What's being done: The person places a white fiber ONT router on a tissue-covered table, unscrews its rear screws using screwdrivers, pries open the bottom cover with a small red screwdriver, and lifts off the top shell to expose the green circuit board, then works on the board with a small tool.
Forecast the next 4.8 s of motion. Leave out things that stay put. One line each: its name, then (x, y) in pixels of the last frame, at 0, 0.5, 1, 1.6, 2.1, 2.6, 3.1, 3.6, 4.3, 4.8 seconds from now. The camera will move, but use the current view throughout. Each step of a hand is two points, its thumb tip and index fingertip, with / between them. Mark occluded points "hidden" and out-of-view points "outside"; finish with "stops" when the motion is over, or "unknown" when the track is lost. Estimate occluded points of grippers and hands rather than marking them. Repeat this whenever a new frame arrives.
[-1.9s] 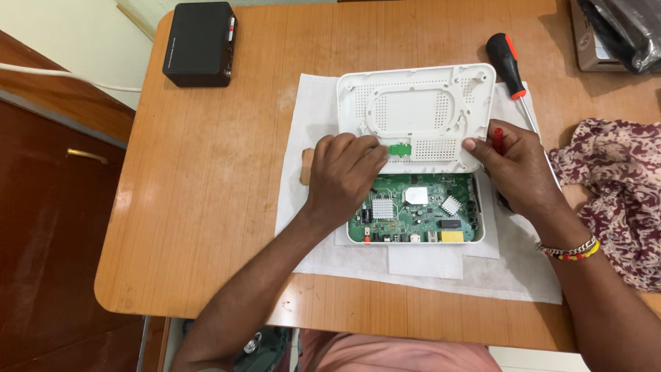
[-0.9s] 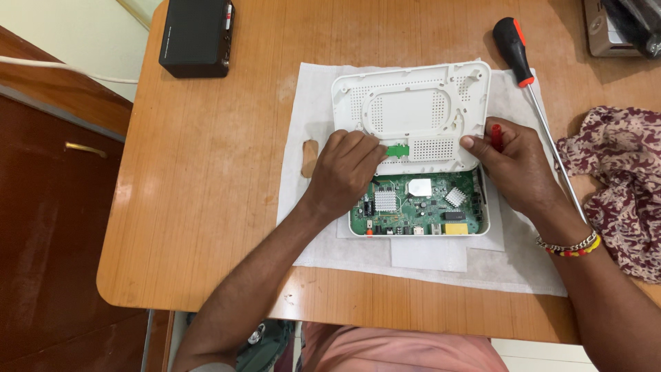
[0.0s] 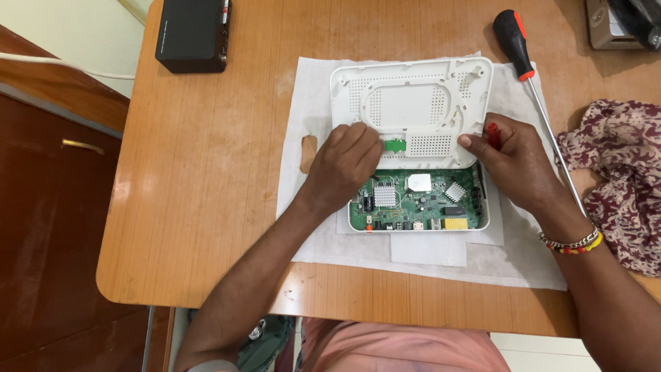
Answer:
white perforated router cover with green adapter: (410, 114) (408, 116) (409, 114) (408, 115) (410, 114) (408, 113) (408, 113) (406, 113) (471, 55) (386, 68)
small red screwdriver: (493, 133) (494, 135) (494, 134) (493, 136) (497, 133) (495, 134) (495, 134) (493, 134) (552, 102) (465, 70)
left hand: (373, 154)/(378, 145) (375, 159)/(380, 149) (376, 157)/(379, 148) (376, 156)/(380, 148) (377, 157)/(381, 149) (375, 157)/(379, 148) (375, 157)/(379, 148) (378, 155)/(381, 145) (391, 171)/(388, 161) (335, 116)/(315, 90)
right hand: (461, 140)/(457, 139) (462, 140)/(459, 143) (463, 137)/(481, 154) (462, 139)/(466, 151) (465, 137)/(482, 152) (465, 137)/(462, 143) (463, 136)/(469, 148) (461, 138)/(474, 152) (514, 96)/(508, 88) (438, 77)/(435, 80)

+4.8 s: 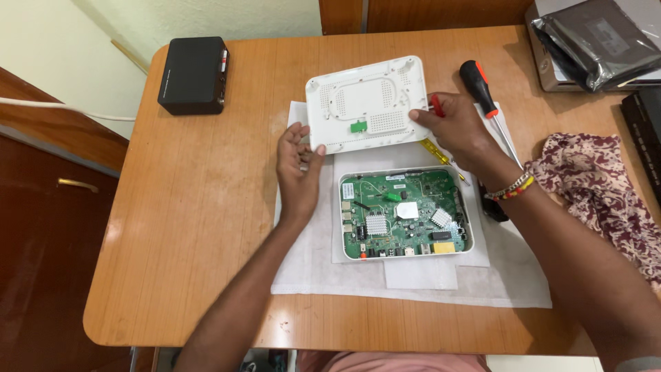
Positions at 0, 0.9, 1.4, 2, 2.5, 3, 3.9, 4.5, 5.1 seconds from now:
white perforated router cover with green adapter: (367, 104) (363, 115) stops
small red screwdriver: (437, 105) (446, 133) (489, 126) (488, 154) (490, 153) (472, 161) (466, 160) (396, 155) (383, 165)
left hand: (322, 147)/(303, 123) (312, 137)/(310, 123) (318, 136)/(309, 126) outside (389, 225)/(381, 178) (365, 249)/(359, 163) (368, 261)/(369, 173) (370, 213)/(347, 164) (400, 263)/(362, 170)
right hand: (414, 112)/(412, 114) (437, 150)/(439, 135) (470, 133)/(471, 128) (476, 162)/(478, 144) (490, 145)/(503, 118) (462, 167)/(469, 142) (451, 165)/(464, 141) (395, 162)/(385, 139) (389, 175)/(375, 159)

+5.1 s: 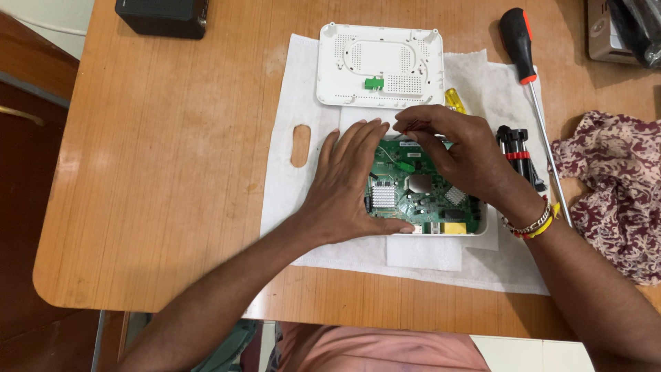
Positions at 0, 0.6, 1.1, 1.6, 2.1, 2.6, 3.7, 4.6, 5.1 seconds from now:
small red screwdriver: (409, 126) (415, 123) (417, 113) (421, 108) (425, 102) (496, 68) (479, 113) (462, 103) (483, 107)
left hand: (409, 234)/(382, 128) (366, 251)/(383, 130) (367, 250)/(373, 128) (370, 248)/(371, 133) (370, 249)/(369, 132) (372, 247)/(370, 132) (371, 246)/(374, 144) (373, 248)/(376, 131) (372, 248)/(376, 131)
right hand: (413, 138)/(401, 118) (414, 132)/(398, 111) (417, 123)/(399, 99) (418, 114)/(402, 90) (423, 100)/(410, 81) (485, 73)/(476, 61) (468, 119)/(465, 106) (463, 91)/(449, 86) (457, 114)/(451, 109)

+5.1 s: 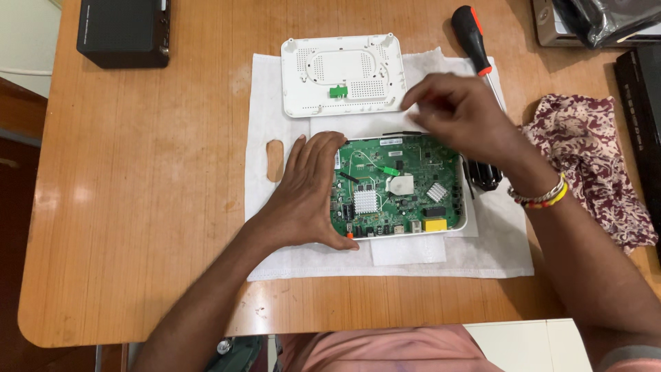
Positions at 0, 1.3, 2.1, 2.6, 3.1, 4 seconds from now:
green circuit board: (398, 186) (406, 188) (404, 184) (409, 174) (469, 114) (393, 182)
white tray-shaped router shell: (399, 189) (408, 194) (406, 191) (407, 190) (406, 189) (179, 164)
small red screwdriver: (438, 105) (406, 121) (410, 120) (427, 106) (551, 44) (404, 114)
left hand: (352, 254)/(341, 139) (346, 246)/(334, 124) (356, 246)/(342, 133) (355, 252)/(329, 123) (350, 251)/(353, 192) (223, 231)/(172, 222)
right hand: (415, 115)/(410, 111) (389, 145)/(392, 140) (392, 136)/(396, 135) (407, 127)/(406, 124) (503, 57)/(498, 56) (386, 138)/(387, 143)

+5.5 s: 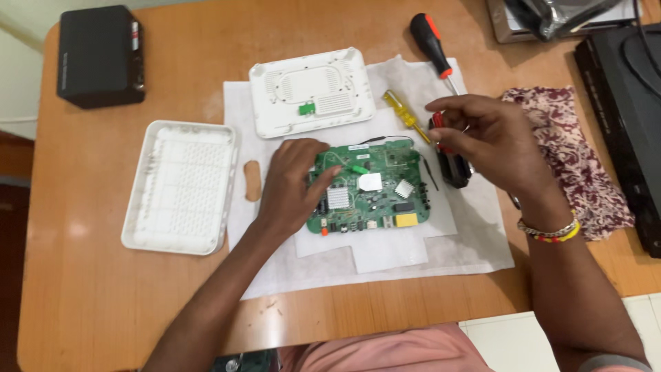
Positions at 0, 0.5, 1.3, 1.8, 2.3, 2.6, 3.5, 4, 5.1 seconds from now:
small red screwdriver: (437, 126) hidden hidden (422, 167) stops
small black brush: hidden hidden hidden hidden (468, 156) (468, 156) (468, 156) (468, 156) (360, 196)
left hand: (336, 168)/(326, 148) (324, 162)/(313, 142) (318, 159)/(309, 152) (317, 160)/(307, 147) (315, 162)/(298, 177) (321, 162)/(300, 192) (282, 174)/(285, 180) (286, 170)/(292, 174) (348, 203)/(351, 192)
right hand: (430, 135)/(425, 110) (432, 147)/(433, 148) (379, 142)/(379, 135) (398, 133)/(398, 116) (460, 109)/(474, 125) (469, 116)/(487, 143) (478, 118)/(490, 125) (465, 146)/(458, 124) (368, 202)/(368, 192)

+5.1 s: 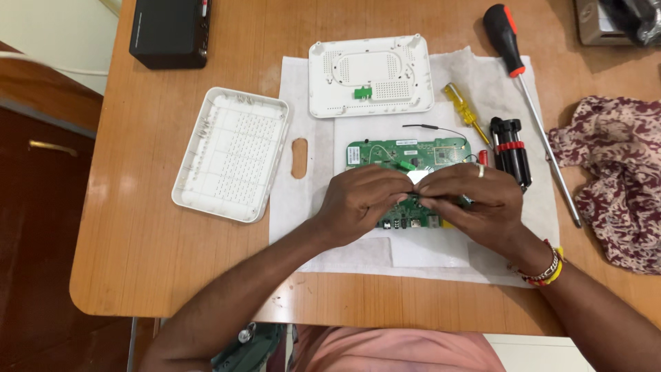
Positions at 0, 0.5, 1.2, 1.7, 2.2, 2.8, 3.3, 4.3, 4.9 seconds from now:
small black brush: (415, 192) (413, 204) (409, 205) (407, 196) (453, 151) (376, 147) (378, 131) (387, 135) (369, 149)
left hand: (404, 198)/(410, 188) (407, 215)/(413, 206) (399, 212)/(400, 205) (400, 204)/(400, 200) (356, 148)/(356, 157) (336, 136)/(343, 126) stops
right hand: (425, 200)/(428, 189) (427, 215)/(424, 211) (432, 213)/(423, 214) (434, 211)/(429, 209) (462, 147)/(458, 145) (376, 146)/(369, 137) (378, 137)/(373, 125) (389, 141)/(381, 134) (366, 160)/(357, 149)

